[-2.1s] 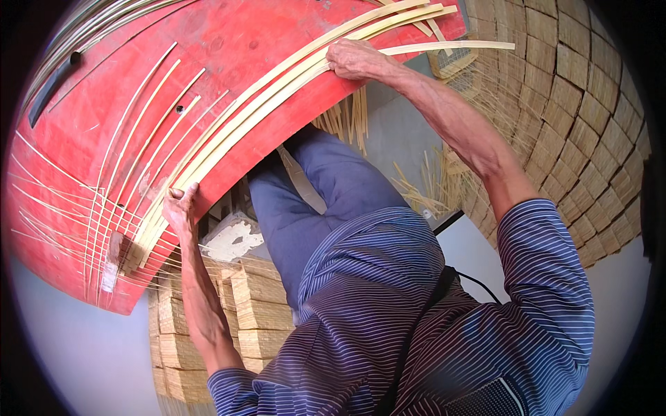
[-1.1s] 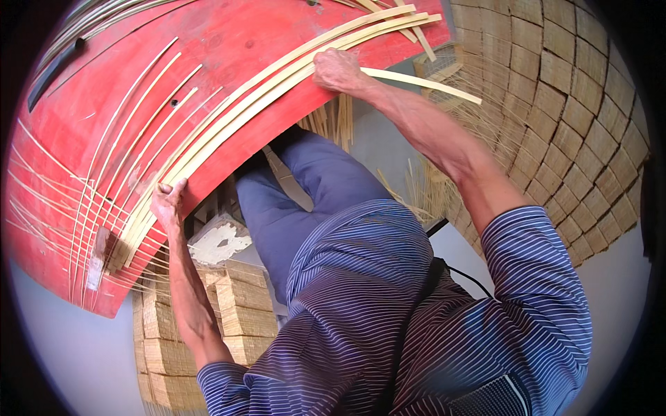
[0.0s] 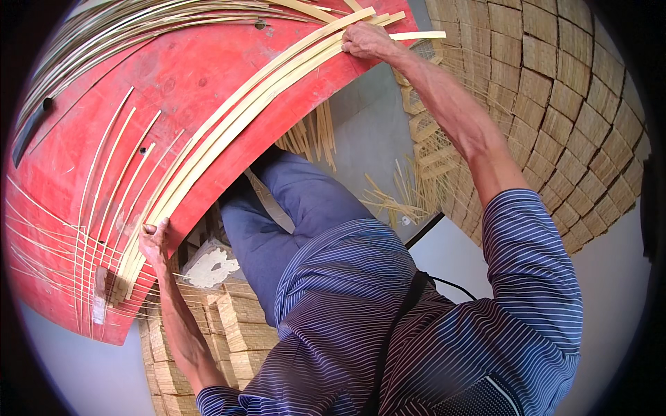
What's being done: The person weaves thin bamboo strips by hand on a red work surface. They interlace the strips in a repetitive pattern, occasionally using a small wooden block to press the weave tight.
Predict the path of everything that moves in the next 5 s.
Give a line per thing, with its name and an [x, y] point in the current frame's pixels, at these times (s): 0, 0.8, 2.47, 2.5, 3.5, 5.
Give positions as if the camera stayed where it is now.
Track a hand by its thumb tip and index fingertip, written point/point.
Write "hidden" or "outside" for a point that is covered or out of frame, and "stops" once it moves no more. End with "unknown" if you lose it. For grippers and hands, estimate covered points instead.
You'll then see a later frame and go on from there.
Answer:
bunch of wide flat bamboo strips: [245, 107] [244, 105] [212, 141] [211, 141] [192, 163] [136, 250]
left hand: [164, 217]/[155, 235] [163, 218]/[156, 235] [172, 216]/[162, 230] [173, 216]/[162, 229] [176, 206]/[165, 217] [170, 298]/[158, 288]
right hand: [346, 45]/[351, 46] [340, 49]/[346, 50] outside outside [273, 9]/[275, 9] [156, 255]/[130, 263]

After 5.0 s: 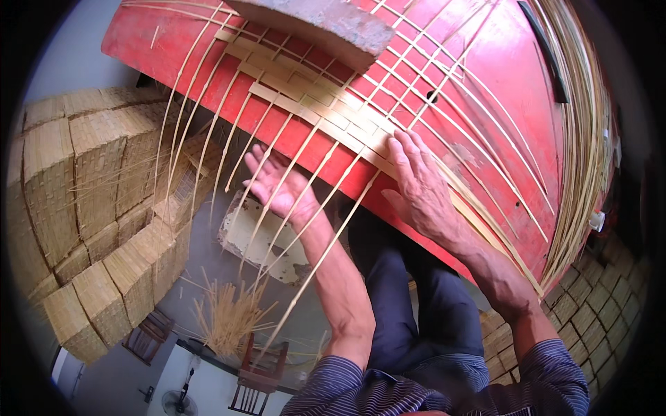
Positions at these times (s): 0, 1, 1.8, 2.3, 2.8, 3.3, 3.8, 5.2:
bunch of wide flat bamboo strips: [432, 172] [429, 178] [477, 229] [476, 217] [468, 217] [471, 219] [452, 201] [475, 227]
left hand: [245, 185]/[248, 153] [276, 55]/[284, 53] [599, 253]/[588, 254] [458, 182]/[454, 185] [471, 204]/[469, 202] [460, 209]/[459, 200] [461, 185]/[454, 177] [499, 217]/[503, 216]
right hand: [391, 192]/[393, 141] [378, 137]/[373, 134] [372, 134]/[373, 129] [485, 228]/[463, 239] [475, 222]/[462, 215] [483, 230]/[473, 217] [451, 206]/[446, 209] [466, 206]/[463, 202]

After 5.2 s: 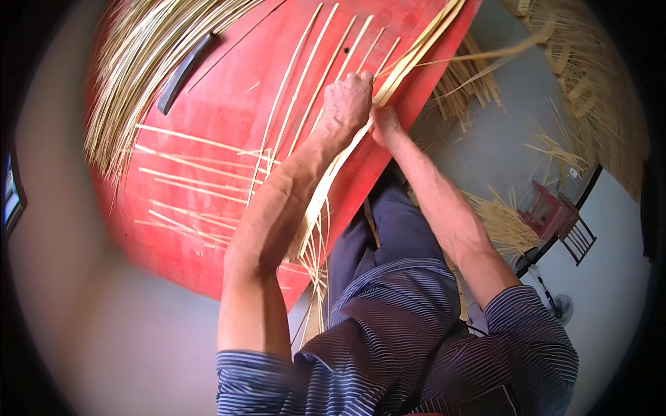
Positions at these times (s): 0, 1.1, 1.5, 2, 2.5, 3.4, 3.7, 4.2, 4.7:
bunch of wide flat bamboo strips: [381, 99] [351, 148] [349, 142] [348, 139] [347, 145] [223, 164] [243, 160] [252, 162] [219, 164]
left hand: [363, 89]/[362, 82] [235, 148]/[234, 158] [331, 164]/[329, 161] [327, 163]/[328, 159] [323, 187]/[323, 182] [329, 199]/[324, 192] [325, 200]/[322, 194] [320, 196]/[315, 191] [303, 187]/[302, 176]
right hand: [366, 99]/[363, 105] [358, 117]/[355, 116] [358, 117]/[352, 116] [350, 119]/[345, 117] [348, 115]/[347, 119] [360, 4]/[366, 2] [301, 115]/[303, 112] [321, 199]/[319, 187] [321, 201]/[319, 187]

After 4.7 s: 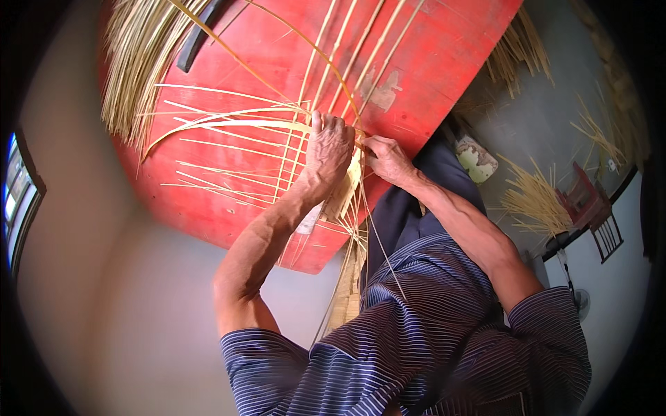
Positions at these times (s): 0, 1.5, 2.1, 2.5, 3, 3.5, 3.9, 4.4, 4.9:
bunch of wide flat bamboo strips: [250, 121] [245, 106] [234, 117] [247, 120] [242, 115] [240, 113] [236, 113] [243, 112] [256, 108]
left hand: [344, 144]/[344, 131] [299, 120]/[302, 107] [297, 124]/[295, 112] [309, 125]/[304, 111] [294, 102]/[291, 92] [296, 100]/[291, 89] [297, 103]/[297, 90] [301, 109]/[299, 106] [299, 131]/[301, 125]
right hand: [364, 159]/[362, 144] [373, 152]/[356, 131] [373, 152]/[355, 131] [372, 151]/[354, 133] [381, 108]/[379, 90] [365, 103]/[360, 100] [321, 108]/[321, 101] [328, 100]/[333, 94] [339, 124]/[356, 137]

